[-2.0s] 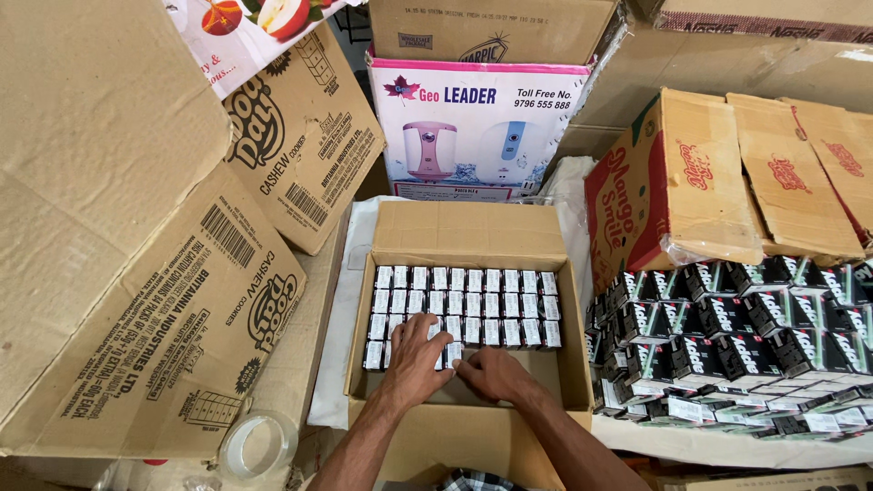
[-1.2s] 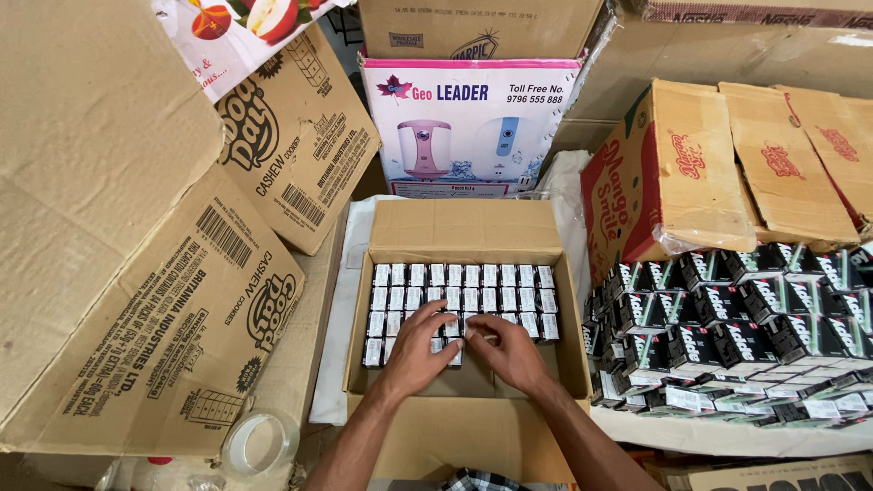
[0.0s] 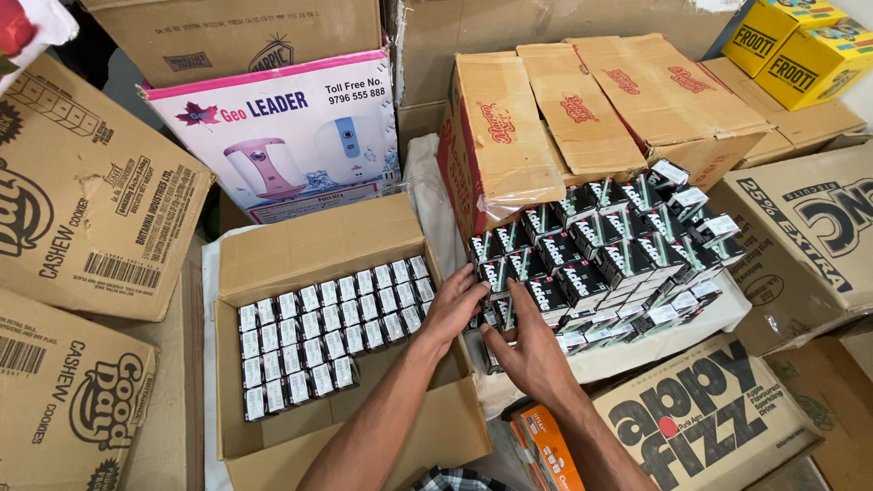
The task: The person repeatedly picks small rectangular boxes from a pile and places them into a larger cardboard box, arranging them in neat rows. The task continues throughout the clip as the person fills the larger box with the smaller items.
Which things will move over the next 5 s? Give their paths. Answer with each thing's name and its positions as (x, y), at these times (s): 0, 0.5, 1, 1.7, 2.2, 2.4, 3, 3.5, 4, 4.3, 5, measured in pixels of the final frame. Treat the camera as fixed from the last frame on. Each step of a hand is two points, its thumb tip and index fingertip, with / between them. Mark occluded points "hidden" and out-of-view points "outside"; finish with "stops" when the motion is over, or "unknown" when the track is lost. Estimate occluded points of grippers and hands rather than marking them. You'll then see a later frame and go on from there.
small black Appy drink carton: (494, 276) (478, 284) (435, 310) (357, 366) (364, 367) stops
small black Appy drink carton: hidden hidden hidden hidden hidden hidden hidden hidden (485, 334) (504, 327) (507, 331)
left hand: (491, 283)/(472, 265) (473, 295)/(457, 264) (421, 326)/(418, 289) (349, 389)/(351, 349) (354, 388)/(354, 354) (356, 390)/(355, 359) (361, 385)/(355, 352) (354, 371)/(350, 346) (444, 344)/(446, 319) (487, 344)/(481, 312) (493, 335)/(488, 312)
right hand: (484, 329)/(509, 281) (485, 328)/(499, 285) (437, 342)/(443, 292) (350, 374)/(353, 351) (361, 372)/(362, 359) (363, 373)/(368, 359) (368, 367)/(372, 355) (364, 359)/(364, 349) (476, 344)/(476, 325) (512, 356)/(527, 320) (498, 355)/(515, 320)

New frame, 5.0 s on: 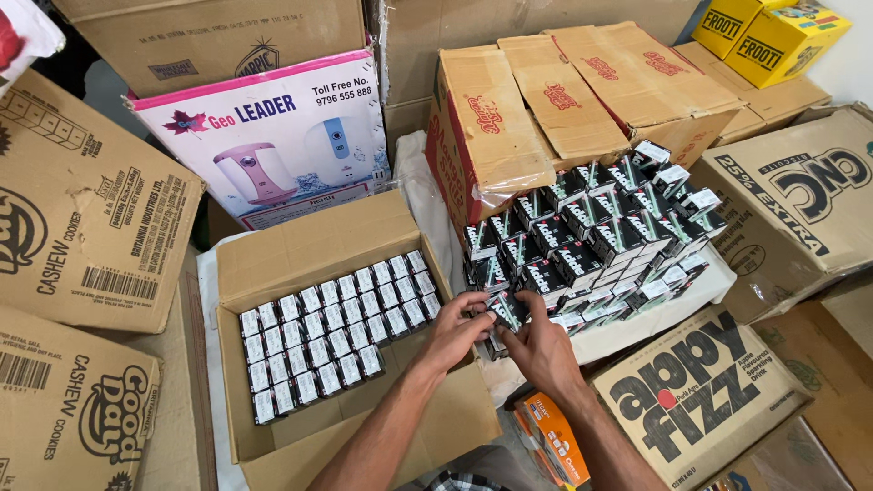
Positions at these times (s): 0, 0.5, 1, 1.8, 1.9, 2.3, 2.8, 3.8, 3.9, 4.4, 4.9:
small black Appy drink carton: (507, 311) (447, 315) (376, 346) (382, 354) (382, 353) (382, 354) (380, 356) hidden hidden hidden (379, 356)
small black Appy drink carton: (479, 237) (479, 237) (479, 237) (479, 237) (479, 237) (479, 237) (479, 237) (482, 240) (481, 239) (465, 248) (405, 293)
left hand: (494, 315)/(487, 295) (442, 336)/(435, 292) (386, 364)/(370, 328) (387, 373)/(381, 341) (387, 371)/(380, 340) (387, 374)/(380, 341) (388, 373)/(382, 339) (471, 236)/(458, 238) (467, 237)/(458, 235) (459, 255)/(441, 239) (400, 310)/(391, 280)
right hand: (501, 334)/(514, 300) (453, 337)/(449, 297) (387, 360)/(387, 326) (386, 356)/(387, 345) (386, 355)/(387, 345) (390, 356)/(391, 342) (389, 358)/(393, 352) (476, 263)/(493, 233) (473, 270)/(498, 236) (471, 280)/(487, 241) (412, 321)/(412, 277)

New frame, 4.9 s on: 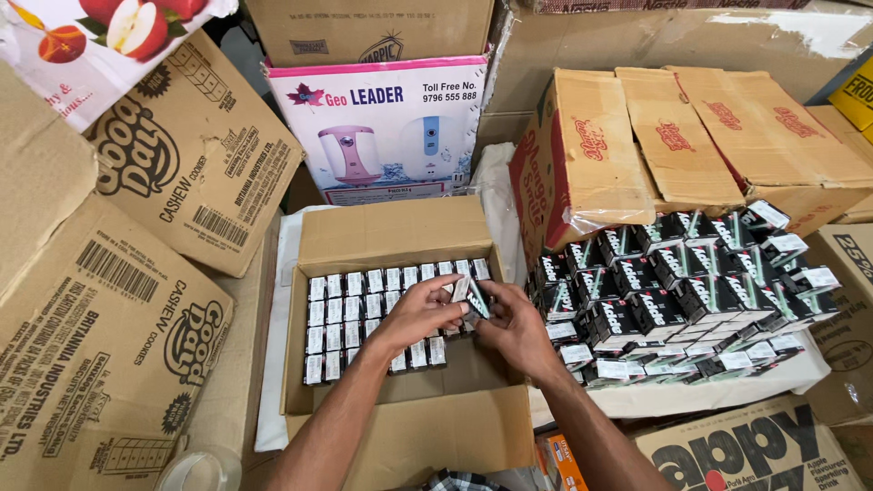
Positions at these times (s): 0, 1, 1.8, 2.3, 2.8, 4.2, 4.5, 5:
small black Appy drink carton: (471, 296) (451, 346) (451, 347) (451, 346) (462, 353) stops
small black Appy drink carton: (704, 297) (704, 297) (704, 297) (704, 297) (704, 297) (710, 307) (647, 302) (483, 307)
left hand: (469, 311)/(463, 280) (456, 368)/(448, 335) (451, 364)/(444, 337) (446, 344)/(441, 341) (472, 318)/(477, 314) (699, 311)/(675, 264) (648, 320)/(649, 268) (484, 328)/(485, 285)
right hand: (475, 325)/(483, 282) (461, 348)/(453, 319) (462, 350)/(452, 319) (457, 340)/(454, 320) (492, 331)/(492, 301) (704, 337)/(750, 315) (637, 335)/(685, 297) (486, 340)/(491, 294)

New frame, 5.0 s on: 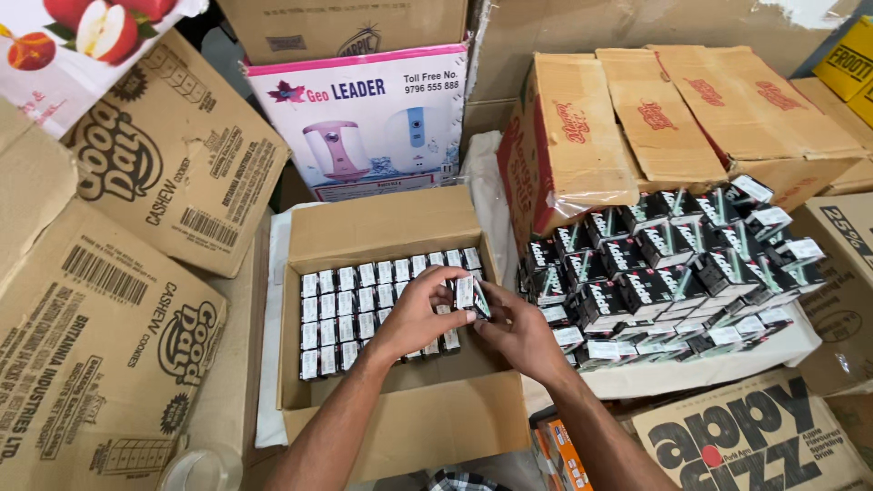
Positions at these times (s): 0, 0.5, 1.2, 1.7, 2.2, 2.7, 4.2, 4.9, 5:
small black Appy drink carton: (471, 295) (463, 331) (460, 341) (459, 342) (467, 335) stops
small black Appy drink carton: (726, 270) (726, 270) (726, 270) (726, 270) (726, 270) (726, 270) (693, 278) (529, 290) (514, 296)
left hand: (471, 315)/(470, 272) (467, 349)/(465, 317) (461, 353)/(454, 335) (464, 352)/(454, 339) (466, 311)/(476, 289) (596, 295)/(604, 278) (687, 298)/(674, 249) (530, 305)/(518, 271) (514, 313)/(505, 282)
right hand: (474, 326)/(477, 281) (473, 335)/(463, 309) (469, 345)/(456, 302) (470, 342)/(454, 305) (521, 298)/(502, 281) (664, 308)/(668, 284) (698, 306)/(728, 264) (543, 312)/(531, 288) (533, 314)/(517, 293)

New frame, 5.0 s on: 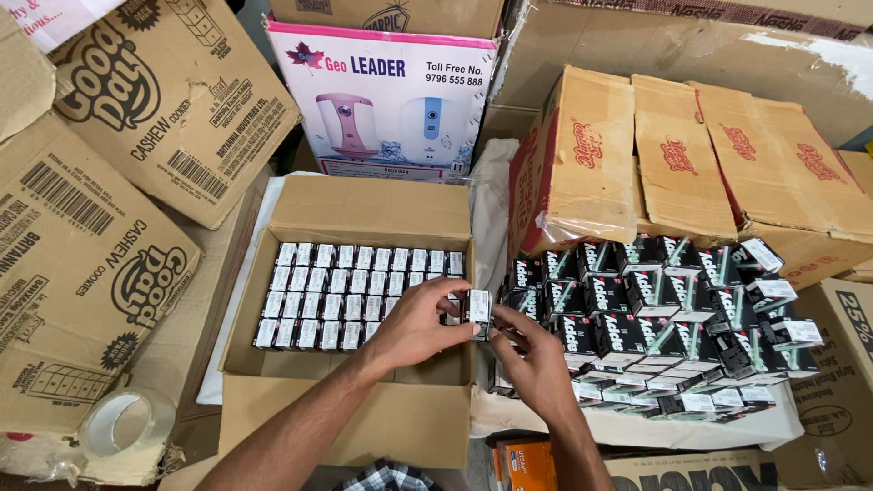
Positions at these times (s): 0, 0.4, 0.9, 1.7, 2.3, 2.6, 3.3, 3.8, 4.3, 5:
small black Appy drink carton: (479, 311) (450, 330) (453, 337) (451, 339) (447, 338) (449, 339) (454, 340) stops
small black Appy drink carton: (657, 338) (657, 338) (657, 338) (657, 338) (657, 338) (657, 338) (633, 335) (631, 324) (628, 316) (449, 278)
left hand: (475, 329)/(476, 294) (445, 347)/(450, 318) (449, 355)/(447, 321) (446, 357)/(441, 327) (443, 344)/(448, 321) (469, 329)/(482, 302) (603, 341)/(617, 321) (628, 326)/(653, 294) (628, 322)/(655, 282) (434, 306)/(453, 251)
right hand: (497, 333)/(487, 309) (466, 333)/(466, 320) (465, 345)/(459, 313) (461, 339)/(450, 311) (452, 334)/(455, 294) (480, 327)/(495, 291) (650, 359)/(668, 340) (646, 316)/(693, 299) (647, 317)/(689, 297) (454, 309)/(469, 264)

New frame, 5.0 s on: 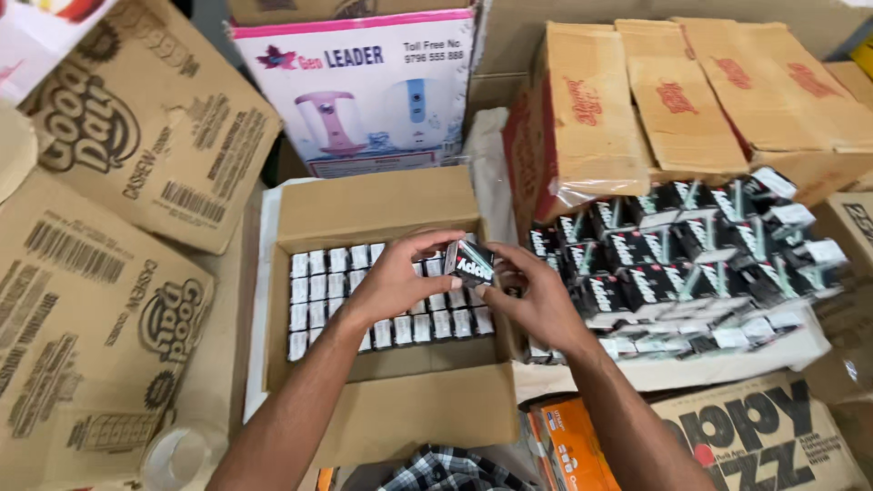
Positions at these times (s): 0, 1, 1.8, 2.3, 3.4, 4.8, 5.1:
small black Appy drink carton: (469, 262) (285, 365) (281, 370) (290, 367) hidden (320, 382) (320, 382)
left hand: (463, 292)/(470, 234) (269, 390)/(281, 340) (279, 388)/(290, 346) (274, 376)/(292, 342) (356, 324)/(378, 289) (602, 309)/(574, 287) (593, 327)/(571, 275)
right hand: (480, 291)/(486, 244) (295, 368)/(294, 358) (281, 377)/(288, 361) (301, 377)/(299, 348) (413, 305)/(410, 272) (611, 315)/(604, 338) (596, 322)/(597, 346)

